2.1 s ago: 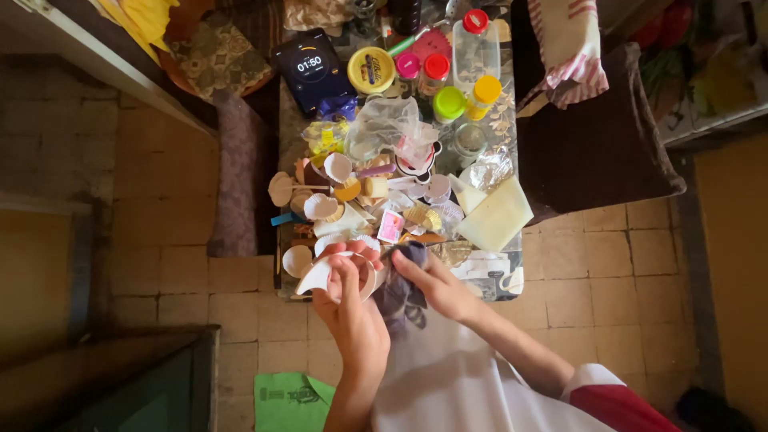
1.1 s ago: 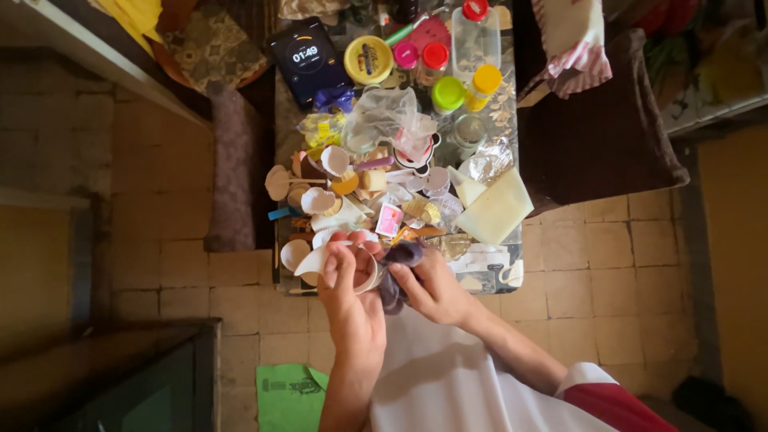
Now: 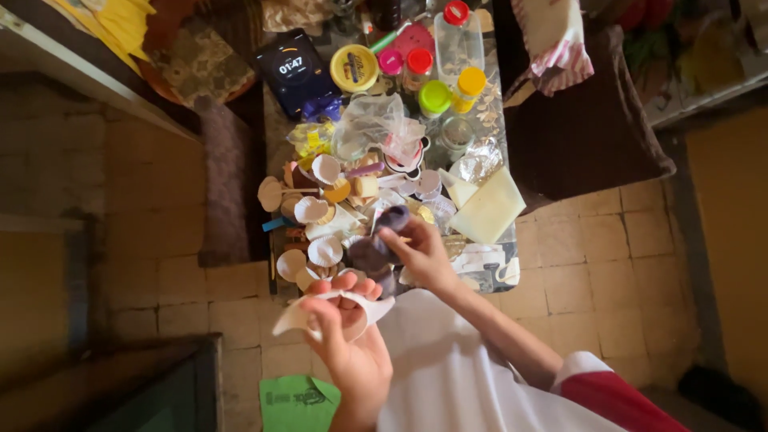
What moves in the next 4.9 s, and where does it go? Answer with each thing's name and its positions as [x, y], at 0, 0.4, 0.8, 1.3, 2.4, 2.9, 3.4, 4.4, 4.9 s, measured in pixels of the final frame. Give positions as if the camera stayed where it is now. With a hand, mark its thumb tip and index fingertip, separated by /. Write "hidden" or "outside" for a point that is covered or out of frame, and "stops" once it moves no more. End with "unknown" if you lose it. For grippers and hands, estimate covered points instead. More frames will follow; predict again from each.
white plastic ring with curved wings: [336, 314] [336, 305] [351, 283] [348, 267] [371, 271] [355, 273] [344, 282] [345, 287] [337, 297]
purple cloth with yellow stripes: [379, 246] [386, 294] [393, 301] [392, 274] [404, 288] [414, 279] [390, 284] stops
left hand: [307, 310]/[326, 285] [288, 267]/[355, 302] [289, 305]/[327, 249] [339, 247]/[324, 230] [340, 256]/[328, 220] [358, 279]/[341, 249] [348, 283]/[320, 260] [332, 284]/[323, 264] [322, 291]/[310, 275]
right hand: [386, 234]/[381, 227] [385, 331]/[377, 301] [380, 307]/[384, 294] [400, 272]/[391, 256] [407, 287]/[409, 262] [406, 296]/[406, 265] [395, 300]/[399, 280] [393, 275]/[388, 295] [379, 320]/[396, 293]

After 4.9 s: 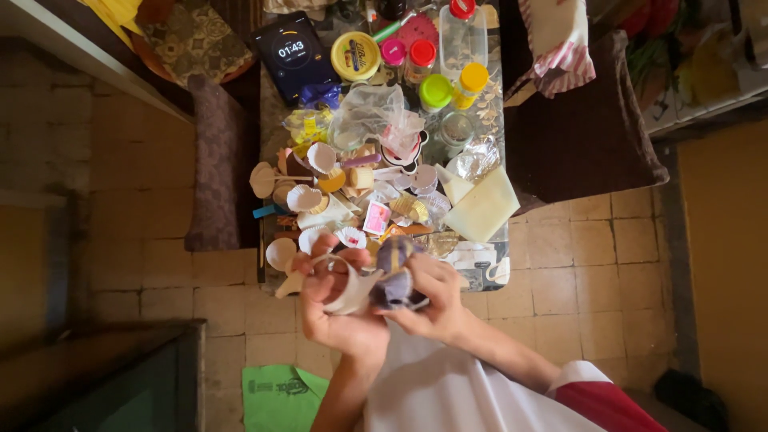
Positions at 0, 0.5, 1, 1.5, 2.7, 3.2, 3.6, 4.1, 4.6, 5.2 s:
white plastic ring with curved wings: [338, 284] [330, 289] [340, 291] [345, 286] [348, 296] [326, 295] [343, 298] [348, 301] [337, 316] [319, 299]
purple cloth with yellow stripes: [396, 274] [407, 309] [391, 284] [393, 302] [404, 272] [404, 258] [401, 299] [407, 281] [385, 254] [420, 283]
left hand: [324, 277]/[311, 261] [314, 286]/[296, 266] [335, 289]/[329, 282] [354, 292]/[335, 261] [334, 297]/[343, 299] [307, 291]/[319, 291] [330, 296]/[341, 292] [337, 296]/[351, 297] [314, 315]/[326, 309] [297, 293]/[305, 280]
right hand: [380, 309]/[398, 282] [408, 311]/[415, 301] [396, 300]/[411, 281] [391, 293]/[400, 264] [396, 283]/[389, 277] [410, 276]/[405, 247] [387, 296]/[408, 280] [385, 295]/[384, 282] [391, 250]/[384, 240] [422, 302]/[445, 260]

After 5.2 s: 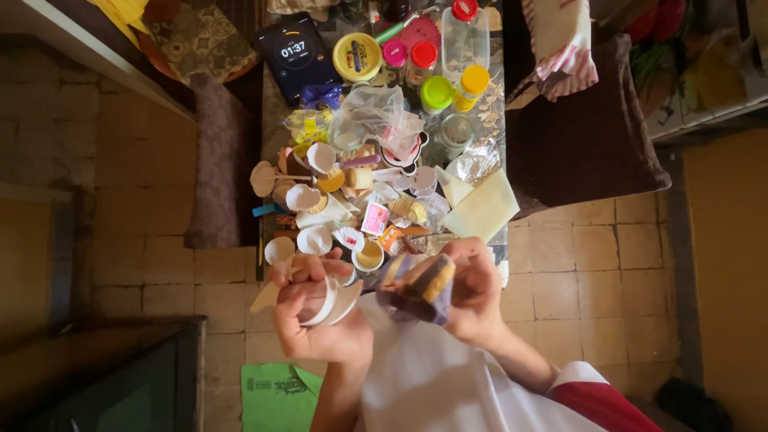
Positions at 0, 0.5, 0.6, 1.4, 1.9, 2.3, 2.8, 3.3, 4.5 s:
white plastic ring with curved wings: [316, 300] [316, 305] [316, 304] [337, 296] [338, 304] [338, 303] [320, 298] [325, 298] [328, 287]
purple cloth with yellow stripes: [418, 287] [355, 268] [356, 270] [381, 278] [383, 293] [380, 280] [387, 290] [377, 286] [377, 275]
left hand: [293, 293]/[303, 280] [299, 290]/[296, 274] [295, 290]/[296, 271] [320, 289]/[323, 269] [315, 301]/[313, 282] [315, 296]/[313, 276] [292, 291]/[297, 269] [311, 294]/[313, 275] [311, 278]/[312, 262]
right hand: [418, 306]/[443, 265] [384, 285]/[368, 287] [371, 299]/[364, 285] [374, 326]/[384, 277] [369, 335]/[381, 287] [385, 291]/[392, 298] [391, 294]/[390, 282] [368, 323]/[373, 278] [359, 301]/[368, 269]

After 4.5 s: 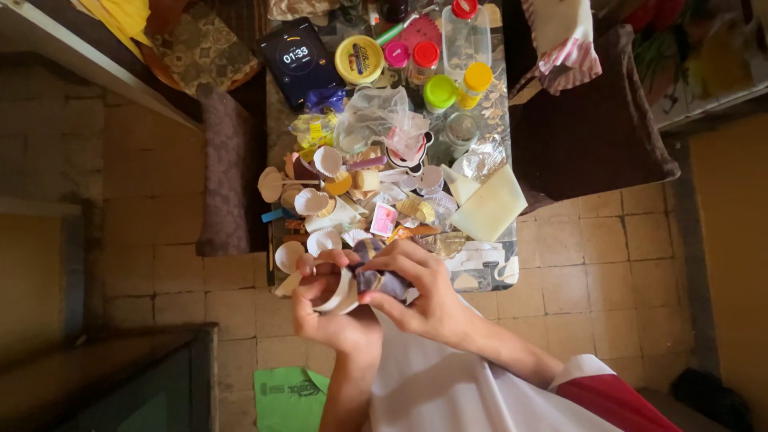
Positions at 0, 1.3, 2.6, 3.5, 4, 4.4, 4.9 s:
white plastic ring with curved wings: [331, 289] [328, 300] [327, 305] [340, 315] [331, 317] [343, 320] [342, 304]
purple cloth with yellow stripes: [379, 275] [372, 280] [373, 275] [397, 282] [398, 244] [409, 295] [398, 294]
left hand: [314, 281]/[314, 265] [304, 291]/[301, 279] [301, 294]/[302, 283] [347, 308]/[322, 298] [331, 308]/[310, 295] [344, 314]/[332, 295] [330, 303]/[329, 274]
right hand: [362, 301]/[369, 269] [366, 299]/[366, 287] [369, 277]/[367, 277] [386, 307]/[376, 287] [391, 321]/[375, 296] [412, 262]/[402, 241] [396, 343]/[378, 289]

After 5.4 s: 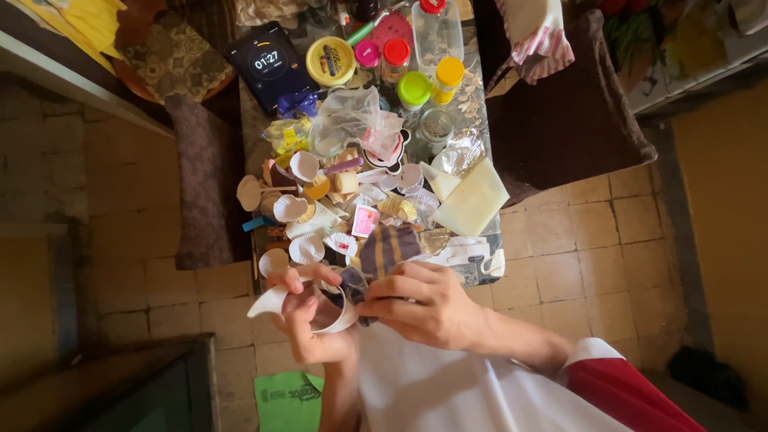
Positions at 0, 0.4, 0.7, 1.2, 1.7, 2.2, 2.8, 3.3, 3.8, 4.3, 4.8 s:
white plastic ring with curved wings: [319, 307] [316, 312] [323, 320] [325, 334] [331, 340] [331, 353] [318, 349] [317, 335] [321, 338] [310, 350] [322, 346]
purple cloth with yellow stripes: [384, 260] [428, 311] [406, 261] [354, 273] [371, 274] [360, 293] [363, 285] [360, 303] [359, 276] [365, 262] [360, 286]
left hand: [305, 305]/[302, 285] [308, 314]/[297, 290] [320, 324]/[312, 312] [320, 327]/[300, 317] [332, 333]/[316, 324] [330, 351]/[309, 343] [311, 348]/[291, 338] [315, 330]/[296, 324] [327, 328]/[304, 322] [310, 364]/[310, 357] [323, 349]/[313, 323]
right hand: [386, 316]/[367, 308] [428, 341]/[418, 330] [418, 274]/[414, 248] [379, 315]/[359, 299] [366, 320]/[363, 295] [360, 321]/[356, 300] [378, 299]/[378, 299] [344, 292]/[351, 306] [349, 310]/[340, 285] [371, 244]/[351, 241] [369, 298]/[361, 288]

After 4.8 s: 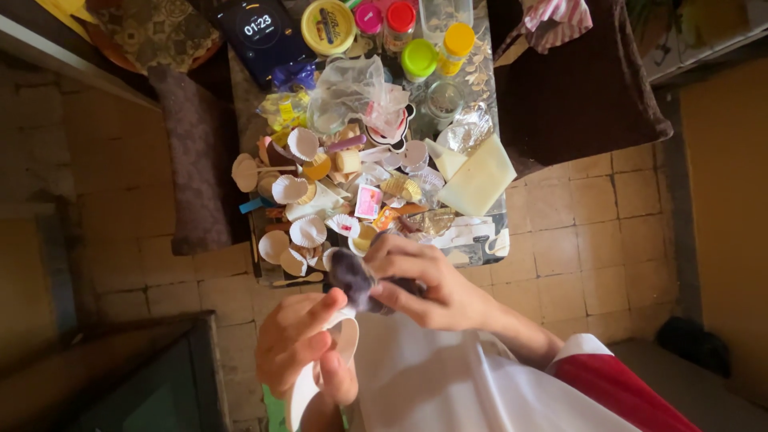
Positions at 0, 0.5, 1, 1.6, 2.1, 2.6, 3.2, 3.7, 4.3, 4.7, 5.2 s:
white plastic ring with curved wings: [329, 353] [337, 359] [378, 355] [411, 306] [401, 296] [410, 300] [407, 291] [393, 300] [380, 303] [377, 325] [383, 323]
purple cloth with yellow stripes: [365, 283] [381, 287] [414, 281] [438, 269] [429, 266] [411, 254] [411, 255] [412, 251] [394, 252] [392, 270] [394, 283]
left hand: [330, 355]/[318, 329] [318, 409]/[328, 340] [410, 385]/[407, 321] [435, 300]/[418, 272] [411, 303]/[398, 262] [439, 300]/[394, 249] [428, 289]/[392, 246] [402, 303]/[382, 253] [394, 319]/[380, 278] [355, 309]/[387, 288] [422, 321]/[391, 295]
right hand: [376, 296]/[366, 286] [379, 344]/[373, 320] [419, 322]/[395, 312] [433, 299]/[425, 276] [438, 289]/[427, 281] [428, 280]/[425, 250] [417, 259]/[411, 260] [395, 276]/[388, 247] [386, 270]/[388, 251] [390, 286]/[376, 268] [389, 300]/[385, 267]

